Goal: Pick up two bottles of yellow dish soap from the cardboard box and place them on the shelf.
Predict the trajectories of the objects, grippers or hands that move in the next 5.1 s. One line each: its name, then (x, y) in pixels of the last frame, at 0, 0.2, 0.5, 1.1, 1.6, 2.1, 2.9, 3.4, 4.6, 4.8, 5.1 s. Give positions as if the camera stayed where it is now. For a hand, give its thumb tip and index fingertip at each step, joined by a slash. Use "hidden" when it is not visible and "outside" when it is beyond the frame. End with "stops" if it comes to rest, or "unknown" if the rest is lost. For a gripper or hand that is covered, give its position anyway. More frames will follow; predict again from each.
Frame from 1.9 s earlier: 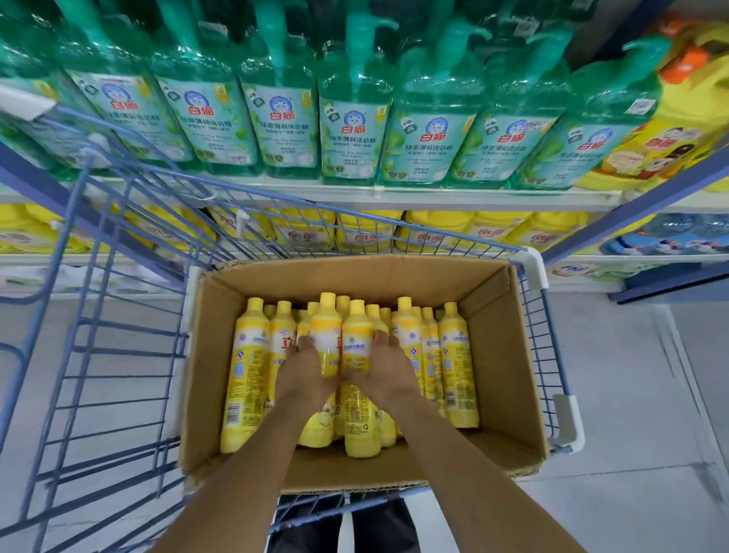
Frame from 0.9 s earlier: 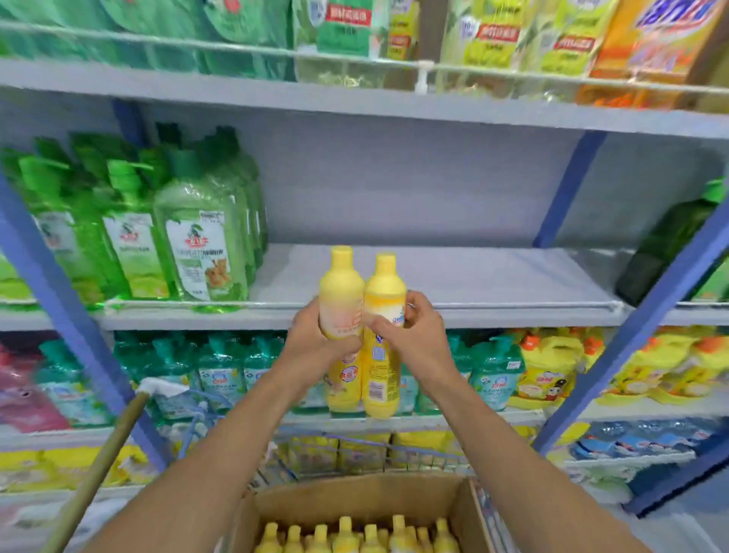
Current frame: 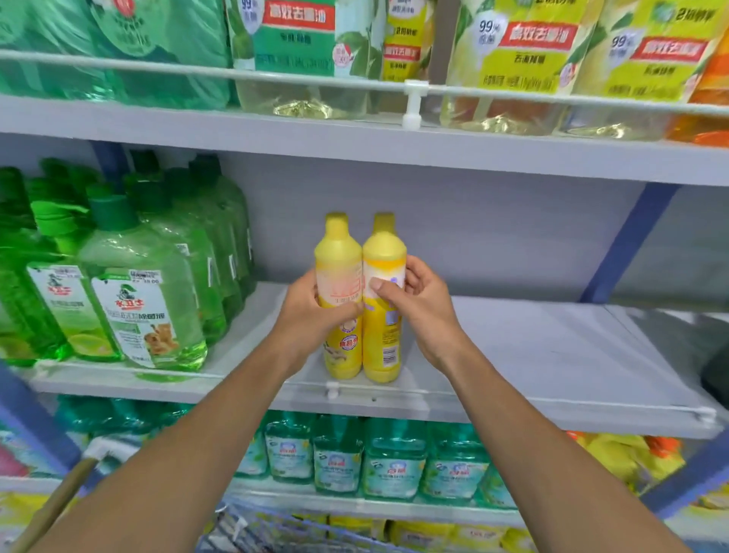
yellow dish soap bottle: (339, 296) (352, 297) (348, 296) (351, 243) stops
yellow dish soap bottle: (383, 299) (398, 299) (394, 298) (384, 247) stops
left hand: (363, 311)/(353, 280) (370, 333)/(352, 292) (367, 345)/(348, 306) (366, 289)/(347, 275) (366, 288)/(352, 273) (356, 341)/(339, 308) outside outside outside outside outside
right hand: (372, 286)/(383, 265) (371, 317)/(397, 286) (373, 352)/(397, 327) (368, 291)/(383, 280) (368, 289)/(380, 278) (382, 332)/(403, 298) outside/(344, 531) outside outside outside outside

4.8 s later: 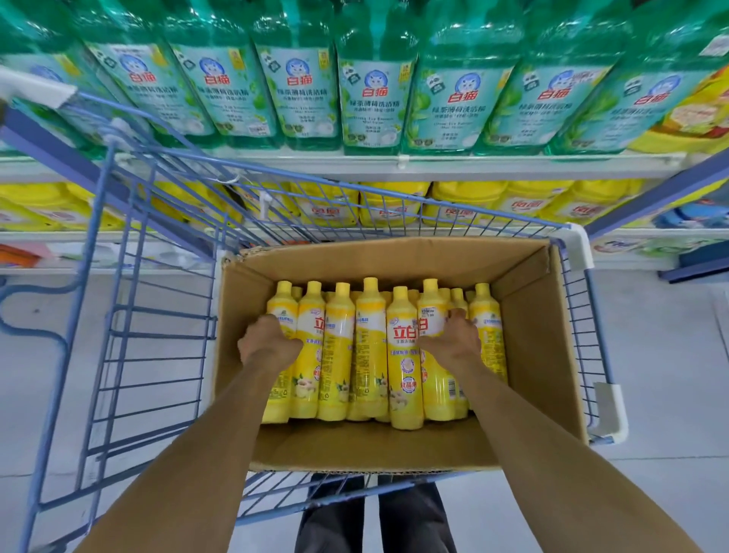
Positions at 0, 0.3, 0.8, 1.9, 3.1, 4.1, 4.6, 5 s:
yellow dish soap bottle: (278, 353) (283, 356) (324, 350) hidden outside outside outside outside
yellow dish soap bottle: (436, 350) (444, 353) (428, 345) hidden outside outside outside outside
left hand: (302, 341)/(282, 334) (306, 343)/(283, 333) (346, 338)/(338, 311) unknown
right hand: (414, 342)/(445, 323) (418, 343)/(449, 326) (416, 331)/(434, 302) unknown

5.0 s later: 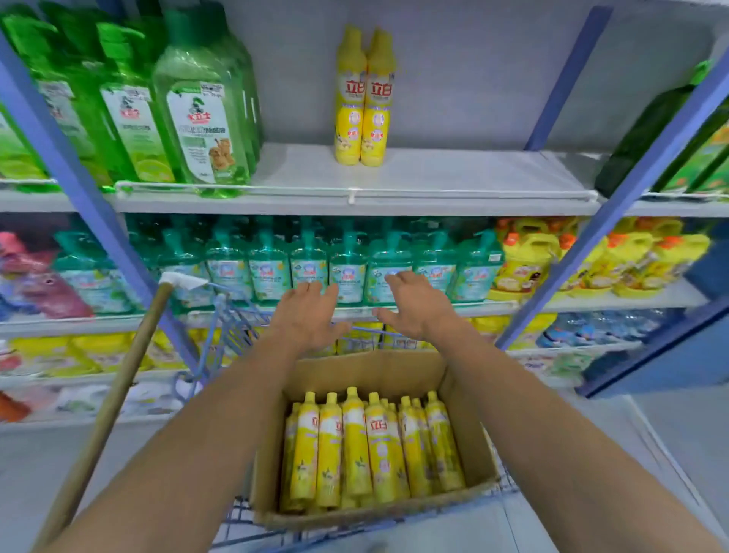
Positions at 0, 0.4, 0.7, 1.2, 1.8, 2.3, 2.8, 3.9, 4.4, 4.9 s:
yellow dish soap bottle: (305, 447) (305, 447) (305, 447) (305, 444) (342, 396) (398, 267) (436, 153) (361, 117) (354, 115) (352, 108)
yellow dish soap bottle: (382, 448) (382, 448) (382, 448) (380, 448) (376, 412) (437, 275) (479, 158) (396, 114) (384, 117) (380, 112)
left hand: (350, 327)/(332, 294) (336, 409)/(318, 386) (327, 431)/(307, 411) (323, 437)/(305, 431) (352, 409)/(339, 382) (404, 286)/(390, 249) (440, 167)/(425, 130) (370, 134)/(350, 109) (366, 151)/(346, 135) (362, 146)/(344, 134)
right hand: (375, 313)/(390, 282) (373, 400)/(385, 378) (372, 417)/(385, 398) (366, 429)/(383, 412) (367, 400)/(380, 381) (420, 260)/(441, 237) (458, 122)/(474, 112) (375, 117)/(396, 101) (372, 156)/(388, 140) (369, 150)/(384, 139)

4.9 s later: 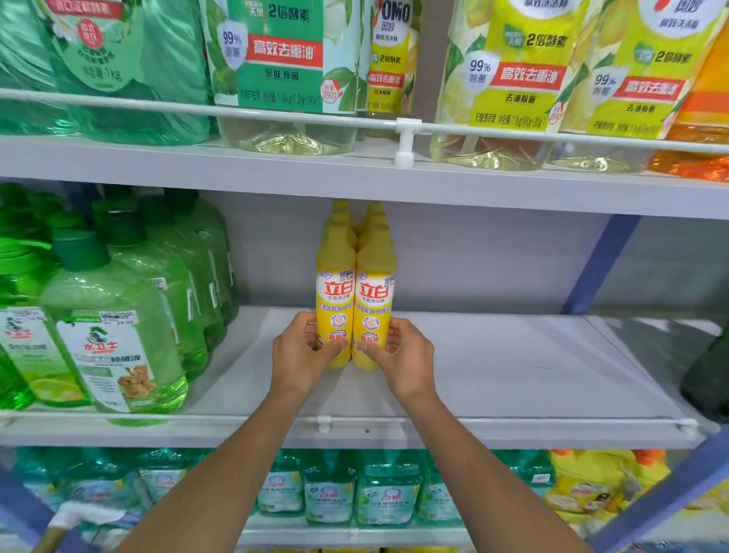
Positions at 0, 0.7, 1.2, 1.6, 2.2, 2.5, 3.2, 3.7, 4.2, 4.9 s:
yellow dish soap bottle: (335, 296) (336, 235) stops
yellow dish soap bottle: (372, 300) (379, 239) stops
yellow dish soap bottle: outside outside outside outside outside outside outside outside (306, 392) (326, 346)
yellow dish soap bottle: outside outside outside outside outside outside outside outside (375, 356) (377, 347)
left hand: (347, 341)/(326, 322) (335, 379)/(307, 346) outside/(297, 479) outside outside outside outside outside/(261, 487) (331, 346)/(304, 281) (347, 327)/(317, 274)
right hand: (357, 343)/(379, 324) (371, 364)/(402, 339) (366, 548)/(394, 453) outside outside outside outside (302, 552)/(347, 481) (351, 313)/(385, 275) (350, 325)/(387, 282)

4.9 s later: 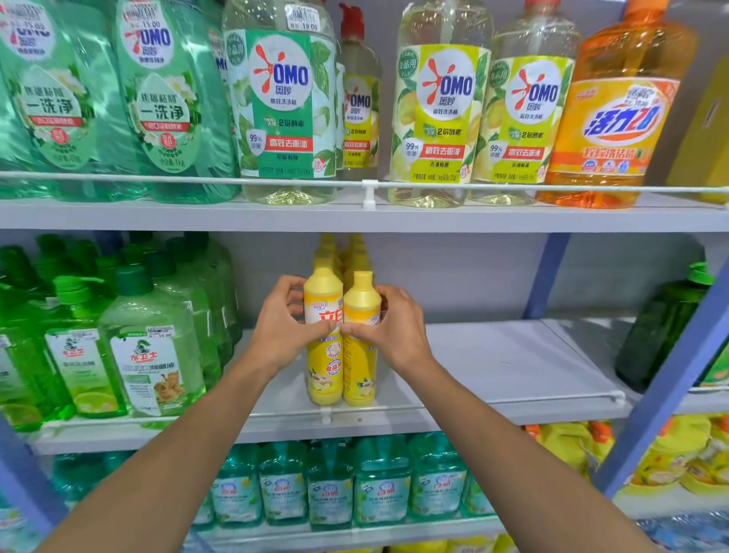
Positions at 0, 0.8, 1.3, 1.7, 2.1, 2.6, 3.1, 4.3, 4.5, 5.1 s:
left hand: (338, 328)/(312, 290) (339, 358)/(321, 325) (337, 369)/(321, 336) (338, 362)/(318, 340) (340, 362)/(318, 341) (328, 408)/(308, 370) outside/(288, 541) outside outside outside
right hand: (340, 327)/(367, 293) (346, 344)/(376, 318) (345, 358)/(374, 333) (345, 350)/(373, 328) (345, 350)/(371, 329) (364, 391)/(386, 361) outside/(369, 516) outside outside outside

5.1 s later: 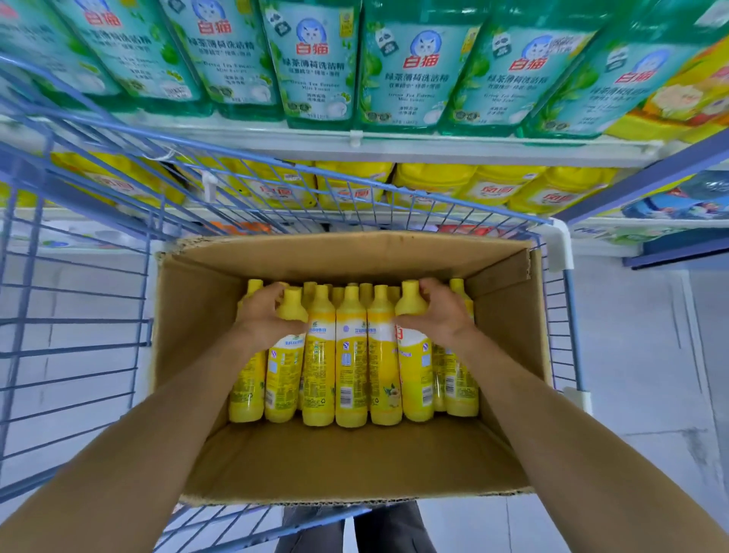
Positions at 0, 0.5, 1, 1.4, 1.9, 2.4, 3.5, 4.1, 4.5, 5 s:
yellow dish soap bottle: (286, 355) (324, 229) hidden hidden hidden hidden hidden hidden hidden hidden
yellow dish soap bottle: (415, 352) (472, 265) hidden hidden hidden hidden hidden hidden hidden hidden
left hand: (313, 331)/(295, 302) (367, 188)/(339, 92) unknown
right hand: (390, 322)/(411, 297) (448, 215)/(475, 164) unknown

